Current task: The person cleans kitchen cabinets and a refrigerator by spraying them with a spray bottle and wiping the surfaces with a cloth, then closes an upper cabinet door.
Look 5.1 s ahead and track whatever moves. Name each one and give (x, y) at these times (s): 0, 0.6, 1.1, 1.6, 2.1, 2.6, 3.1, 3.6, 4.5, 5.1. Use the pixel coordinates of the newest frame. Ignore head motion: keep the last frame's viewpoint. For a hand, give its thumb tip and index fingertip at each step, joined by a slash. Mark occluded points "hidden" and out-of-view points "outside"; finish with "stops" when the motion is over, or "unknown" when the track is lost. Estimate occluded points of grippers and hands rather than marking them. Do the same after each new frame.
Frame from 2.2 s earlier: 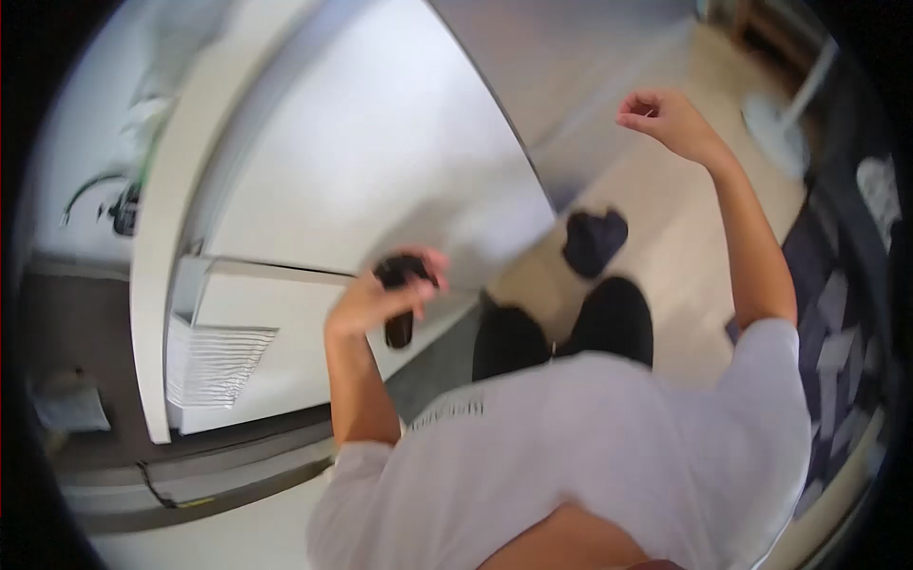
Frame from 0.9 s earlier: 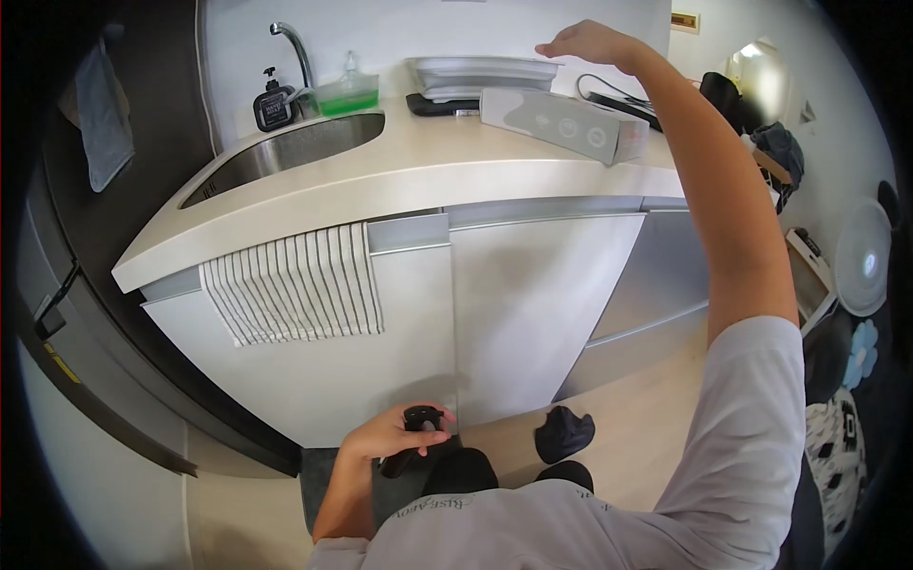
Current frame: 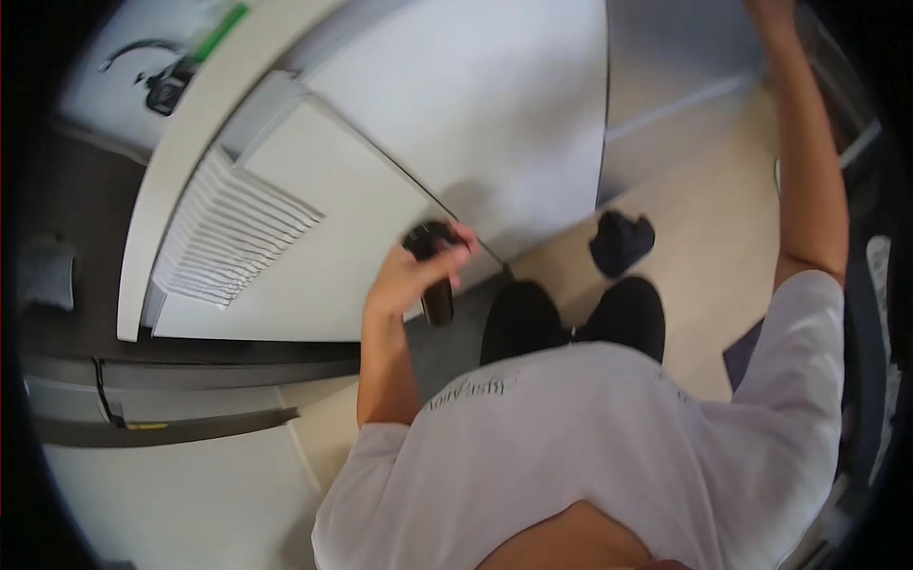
dark spray bottle: (435, 274) (570, 235) (556, 226) (537, 243) (538, 236) (539, 236) (566, 226) (576, 218) (600, 194) (601, 191)
dark gray cloth: (621, 242) (624, 241) (566, 218) (575, 226) (580, 191) (581, 207) (569, 226) (643, 207) (706, 148) (734, 126)
left hand: (462, 239)/(462, 234) (588, 233)/(575, 229) (574, 224)/(565, 225) (555, 231)/(546, 234) (554, 227)/(545, 229) (557, 223)/(547, 225) (582, 218)/(571, 218) (590, 213)/(582, 211) (619, 203)/(607, 206) (618, 207)/(606, 208)
right hand: outside (625, 254)/(626, 241) (579, 211)/(583, 213) (583, 216)/(586, 221) (594, 183)/(597, 190) (594, 201)/(596, 205) (579, 221)/(578, 225) (650, 200)/(643, 197) (702, 149)/(700, 153) (733, 126)/(730, 131)

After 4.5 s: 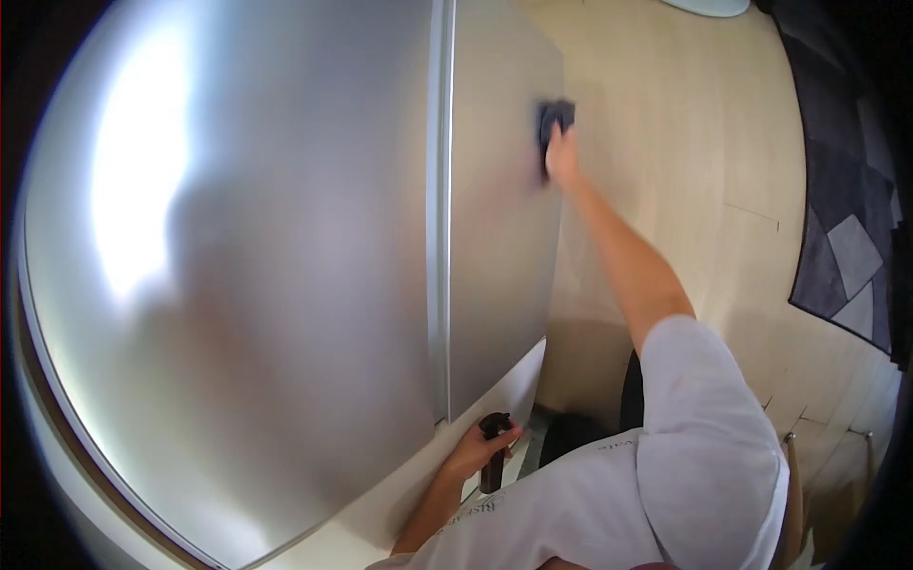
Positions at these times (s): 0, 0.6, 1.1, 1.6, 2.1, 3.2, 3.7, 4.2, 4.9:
dark spray bottle: (494, 450) (497, 430) (496, 428) (498, 427) (498, 425) (504, 426) (498, 426) (495, 428) (496, 436)
dark gray cloth: (553, 125) (541, 46) (484, 100) (466, 306) outside (485, 315) outside outside hidden
left hand: (520, 431)/(516, 432) (523, 432)/(517, 430) (521, 432)/(516, 431) (521, 433)/(515, 432) (522, 431)/(516, 433) (522, 431)/(512, 430) (521, 441)/(511, 436) (510, 442)/(500, 437) (497, 442)/(486, 435)
right hand: (553, 133)/(558, 130) (539, 47)/(547, 49) (481, 115)/(503, 73) (454, 327)/(477, 252) outside (481, 352)/(491, 297) outside outside unknown

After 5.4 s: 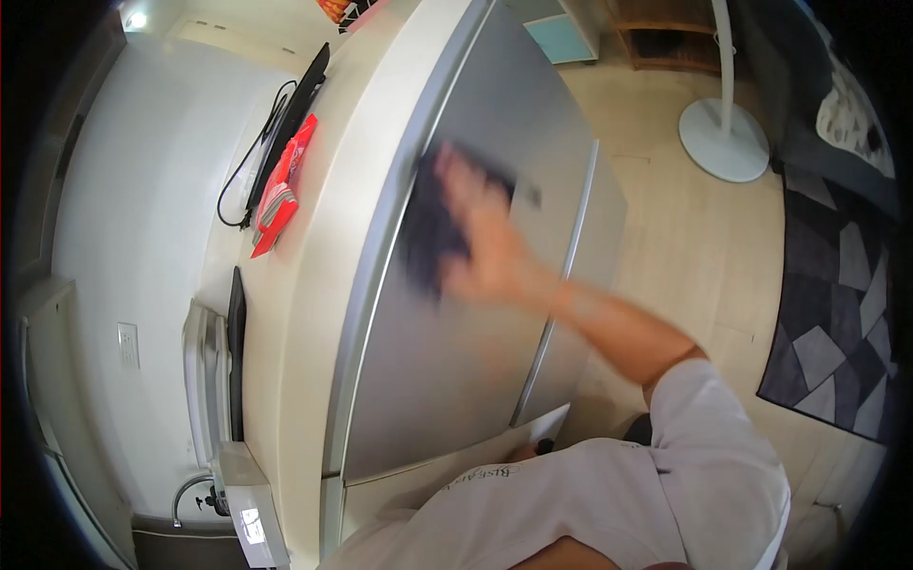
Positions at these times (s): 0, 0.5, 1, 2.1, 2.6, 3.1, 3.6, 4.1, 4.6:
dark spray bottle: (544, 447) (543, 452) (545, 448) (543, 403) (530, 449) (522, 459) (512, 535) (505, 554) (508, 536)
dark gray cloth: (445, 217) (435, 393) (560, 167) (554, 130) (511, 102) (386, 436) (400, 351) (430, 499) (513, 376)
left hand: (549, 449)/(536, 448) (555, 458)/(542, 455) (556, 457)/(542, 455) (567, 386)/(558, 381) (549, 452)/(539, 447) (543, 455)/(532, 443) (523, 532)/(518, 530) (517, 544)/(513, 542) (523, 525)/(517, 523)
right hand: (443, 249)/(453, 163) (441, 432)/(425, 377) (545, 177)/(572, 154) (541, 141)/(565, 121) (497, 117)/(526, 87) (395, 454)/(366, 411) (385, 373)/(405, 325) (423, 510)/(429, 485) (492, 383)/(517, 352)

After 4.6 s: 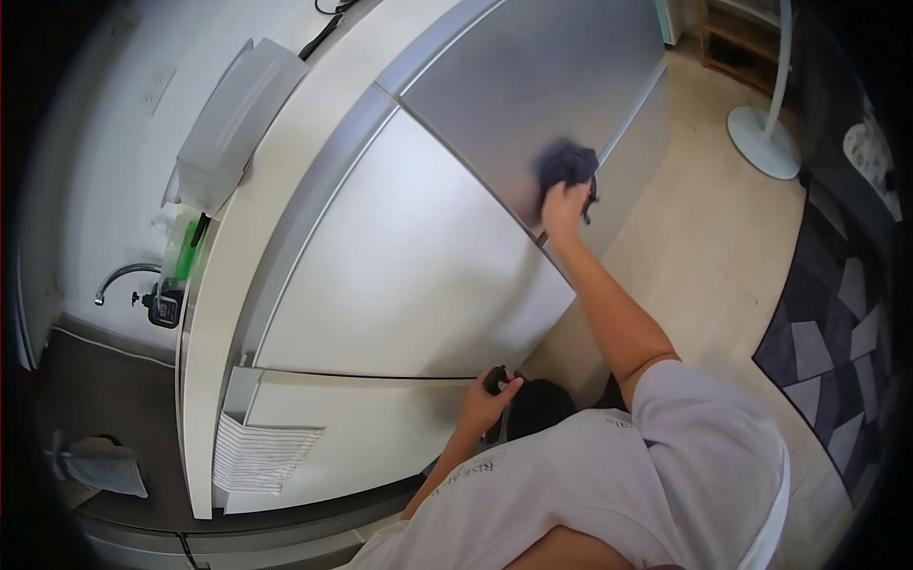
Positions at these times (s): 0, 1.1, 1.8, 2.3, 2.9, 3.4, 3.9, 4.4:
dark spray bottle: (495, 396) (496, 379) (515, 333) (535, 315) (526, 338) (578, 294) (578, 297) (572, 301)
dark gray cloth: (566, 172) (617, 64) (649, 62) (660, 33) (576, 241) (583, 282) (620, 219) (649, 246)
left hand: (520, 380)/(509, 382) (522, 360)/(510, 361) (542, 320)/(532, 325) (560, 308)/(550, 317) (550, 329)/(541, 331) (597, 294)/(588, 295) (597, 294)/(589, 296) (590, 296)/(582, 299)
right hand: (547, 166)/(574, 153) (604, 52)/(622, 53) (641, 43)/(655, 53) (651, 33)/(655, 38) (560, 247)/(564, 233) (586, 266)/(581, 274) (619, 208)/(622, 209) (648, 244)/(656, 246)

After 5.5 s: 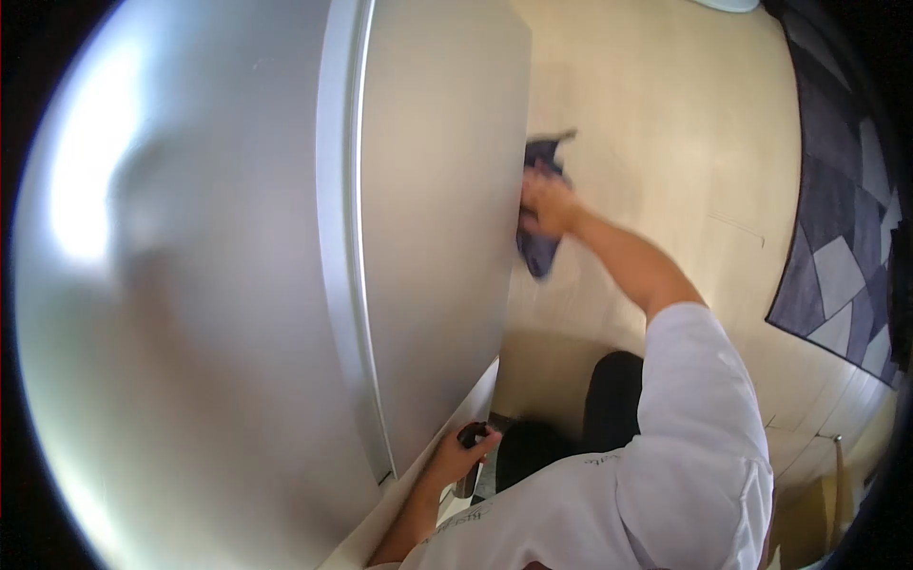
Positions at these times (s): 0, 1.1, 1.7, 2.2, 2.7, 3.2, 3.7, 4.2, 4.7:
dark spray bottle: (469, 453) (447, 539) outside (439, 559) outside hidden hidden outside outside
dark gray cloth: (541, 207) (700, 407) (697, 470) (724, 466) outside hidden hidden hidden hidden
left hand: (498, 434)/(492, 438) (474, 534)/(467, 521) outside (462, 558)/(458, 546) outside unknown
right hand: (526, 222)/(515, 191) (705, 385)/(705, 376) (709, 462)/(719, 438) (732, 455)/(726, 453) outside unknown

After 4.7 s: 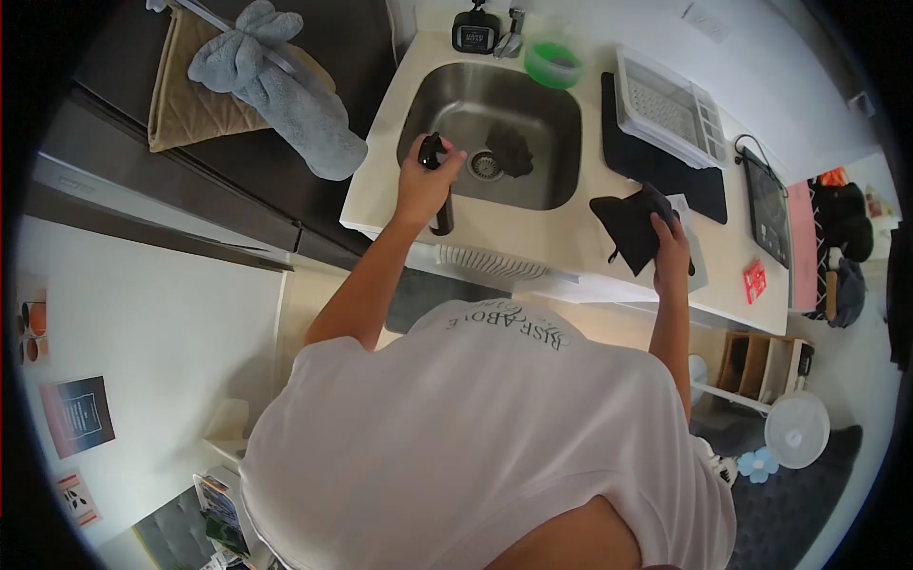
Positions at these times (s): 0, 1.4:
dark spray bottle: (437, 182) (616, 213)
dark gray cloth: (633, 227) (501, 187)
left hand: (463, 154)/(450, 151) (639, 220)/(640, 146)
right hand: (652, 216)/(650, 210) (584, 227)/(618, 173)

